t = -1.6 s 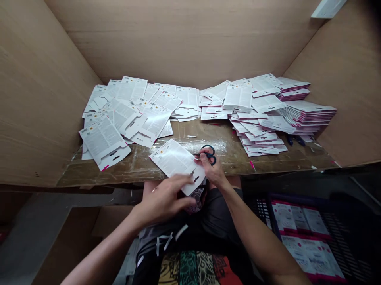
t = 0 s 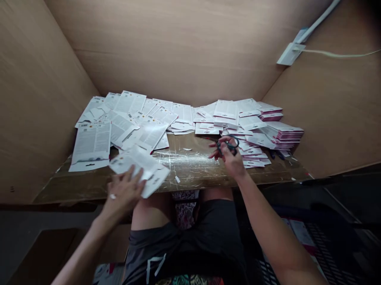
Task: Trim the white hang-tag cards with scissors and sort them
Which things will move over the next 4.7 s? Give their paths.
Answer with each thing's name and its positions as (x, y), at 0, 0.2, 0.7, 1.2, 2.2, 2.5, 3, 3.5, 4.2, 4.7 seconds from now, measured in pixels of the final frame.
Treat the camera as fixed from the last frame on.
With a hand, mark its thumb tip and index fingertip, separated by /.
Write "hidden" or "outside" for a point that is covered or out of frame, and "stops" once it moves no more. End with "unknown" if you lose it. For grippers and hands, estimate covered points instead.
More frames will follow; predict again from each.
dark-handled scissors: (226, 146) (202, 171) (208, 175) (211, 166) (203, 185) (201, 177) (222, 149) (220, 157) (196, 179) (206, 182)
white hang-tag card: (140, 169) (178, 175) (182, 172) (183, 172) (181, 175) (181, 170) (197, 149) (202, 113) stops
white hang-tag card: (91, 146) (91, 146) (91, 146) (91, 146) (91, 146) (91, 146) (91, 146) (88, 153) (183, 172) (183, 171)
left hand: (144, 180)/(145, 171) (176, 188)/(179, 176) (181, 183)/(184, 173) (183, 181)/(188, 175) (190, 203)/(185, 189) (184, 187)/(186, 182) (149, 180)/(146, 164) (96, 163)/(82, 159) (187, 186)/(192, 177) (184, 179)/(189, 181)
right hand: (223, 141)/(222, 143) (200, 171)/(195, 172) (205, 173)/(201, 175) (207, 167)/(204, 165) (197, 196)/(196, 188) (196, 181)/(196, 179) (204, 157)/(212, 150) (204, 165)/(210, 162) (188, 193)/(190, 180) (204, 183)/(201, 184)

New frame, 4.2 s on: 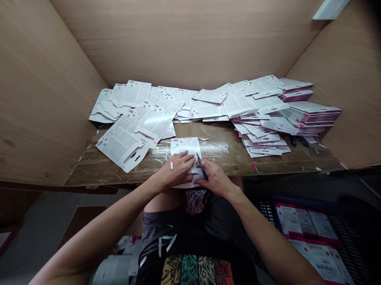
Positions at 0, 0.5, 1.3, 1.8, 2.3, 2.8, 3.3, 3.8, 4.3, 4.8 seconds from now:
dark-handled scissors: (202, 168) (212, 170) (211, 170) (217, 155) (208, 155) (205, 170) (203, 172) (205, 162) (214, 151) (225, 141)
white hang-tag card: (186, 161) (187, 160) (186, 161) (189, 161) (191, 164) (187, 160) (186, 161) (185, 158) (184, 164) (226, 90)
white hang-tag card: (118, 141) (118, 141) (118, 141) (118, 141) (118, 141) (118, 141) (118, 141) (118, 141) (118, 141) (164, 175)
left hand: (192, 175)/(197, 166) (189, 168)/(195, 169) (189, 167)/(194, 169) (192, 168)/(195, 168) (189, 208)/(190, 207) (189, 183)/(184, 180) (176, 190)/(172, 194) (182, 173)/(186, 167) (167, 185)/(164, 168) (164, 179)/(160, 163)
right hand: (194, 181)/(195, 169) (209, 171)/(206, 172) (205, 170)/(204, 171) (213, 155)/(211, 156) (202, 155)/(202, 154) (195, 182)/(198, 172) (193, 187)/(196, 173) (195, 168)/(198, 163) (203, 155)/(212, 148) (222, 139)/(217, 140)

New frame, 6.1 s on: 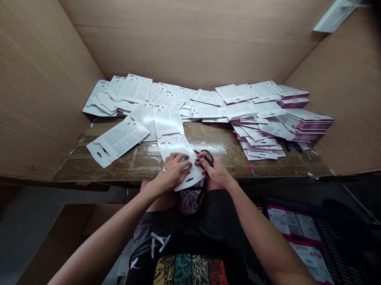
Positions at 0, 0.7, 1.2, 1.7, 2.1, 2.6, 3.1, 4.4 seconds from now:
dark-handled scissors: (205, 158) (201, 173) (202, 159) (261, 101) (234, 160) (230, 185) (220, 179) (260, 115)
white hang-tag card: (180, 162) (181, 160) (179, 158) (254, 68) (255, 93) (255, 93) (255, 93) hidden
white hang-tag card: hidden hidden hidden (238, 110) (223, 137) (199, 162) (199, 163) (228, 96)
left hand: (188, 168)/(191, 166) (183, 185)/(177, 180) (174, 180)/(185, 172) (181, 177)/(188, 175) (186, 173)/(190, 161) (195, 189)/(198, 183) (198, 189)/(201, 173) (176, 143)/(173, 131)
right hand: (200, 159)/(198, 160) (192, 186)/(194, 175) (191, 166)/(198, 163) (253, 98)/(259, 98) (228, 158)/(226, 160) (223, 187)/(216, 180) (210, 192)/(211, 176) (252, 105)/(242, 113)

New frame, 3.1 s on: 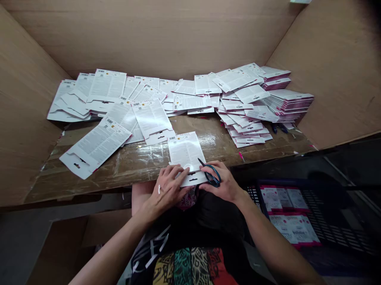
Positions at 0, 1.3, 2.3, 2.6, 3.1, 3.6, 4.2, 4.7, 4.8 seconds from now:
dark-handled scissors: (210, 173) (242, 101) (206, 154) (195, 162) (182, 171) (175, 159) (174, 155) (175, 170) (174, 175)
white hang-tag card: (188, 158) (210, 84) stops
white hang-tag card: (95, 148) (95, 148) (118, 185) (151, 169) (160, 171) (156, 172) (152, 174) (157, 171) (157, 171)
white hang-tag card: (153, 121) (151, 125) (179, 147) stops
left hand: (189, 185)/(191, 169) (162, 141)/(157, 129) (116, 168)/(104, 155) (138, 164)/(135, 153) (159, 173)/(152, 157) (160, 172)/(160, 165) (164, 222)/(166, 223) (165, 198)/(156, 184) (163, 195)/(155, 183)
right hand: (201, 187)/(200, 171) (232, 92)/(224, 101) (202, 151)/(204, 152) (191, 162)/(193, 161) (178, 173)/(178, 172) (174, 159)/(173, 158) (171, 156)/(169, 155) (171, 183)/(174, 179) (171, 189)/(174, 182)

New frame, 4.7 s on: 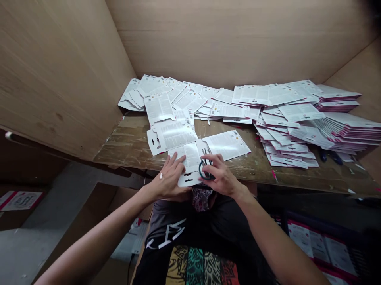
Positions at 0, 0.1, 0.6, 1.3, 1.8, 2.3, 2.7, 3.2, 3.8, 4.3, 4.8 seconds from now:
dark-handled scissors: (205, 167) (203, 171) (206, 162) (292, 103) (259, 165) (251, 166) (250, 152) (248, 152) (241, 169) (250, 171) (241, 169)
white hang-tag card: (186, 164) (185, 164) (189, 159) (252, 104) (260, 92) (260, 92) (260, 92) (260, 92) (260, 92) (260, 92) hidden
white hang-tag card: (224, 146) (224, 146) (224, 146) (253, 157) (220, 155) (220, 155) (223, 155) (224, 154) (219, 155) (219, 166) (274, 88)
white hang-tag card: (171, 135) (171, 135) (171, 135) (171, 135) (171, 135) (171, 135) (171, 135) (171, 135) (171, 135) (171, 135) (176, 154)
left hand: (189, 190)/(184, 175) (188, 186)/(183, 174) (180, 174)/(192, 165) (230, 170)/(240, 164) (218, 167)/(215, 164) (218, 167)/(223, 161) (224, 165)/(227, 165) (228, 173)/(229, 176) (220, 179)/(215, 172) (215, 187)/(225, 179) (174, 147)/(168, 137)
right hand: (200, 177)/(203, 174) (198, 183)/(202, 177) (204, 165)/(203, 168) (275, 109)/(283, 110) (255, 163)/(253, 162) (247, 168)/(245, 166) (251, 153)/(244, 150) (247, 152)/(240, 151) (230, 180)/(236, 175) (233, 170)/(240, 172) unknown

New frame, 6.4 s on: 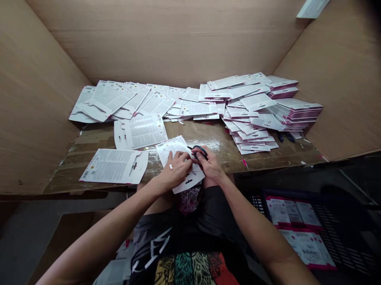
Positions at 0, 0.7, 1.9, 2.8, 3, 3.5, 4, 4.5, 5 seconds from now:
dark-handled scissors: (199, 153) (202, 153) (247, 105) (207, 157) (208, 157) (203, 146) (204, 146) (202, 153) (195, 176)
white hang-tag card: (180, 164) (181, 166) (198, 91) stops
white hang-tag card: (114, 165) (114, 165) (147, 179) (182, 156) (181, 156) (181, 156) (183, 153) (181, 150) (181, 169)
white hang-tag card: (141, 131) (141, 131) (141, 131) (141, 131) (141, 131) (141, 131) (141, 131) (141, 131) (133, 136)
left hand: (188, 167)/(190, 169) (190, 194)/(182, 181) (153, 177)/(148, 163) (186, 161)/(187, 147) (186, 161)/(187, 146) (192, 161)/(194, 162) (197, 195)/(194, 182) (184, 164)/(185, 161) (151, 145)/(146, 136)
right hand: (196, 153)/(193, 152) (200, 153)/(195, 155) (229, 107)/(225, 112) (204, 156)/(204, 157) (204, 157)/(204, 157) (203, 146)/(200, 146) (203, 147)/(199, 147) (194, 159)/(200, 157) (185, 187)/(190, 179)

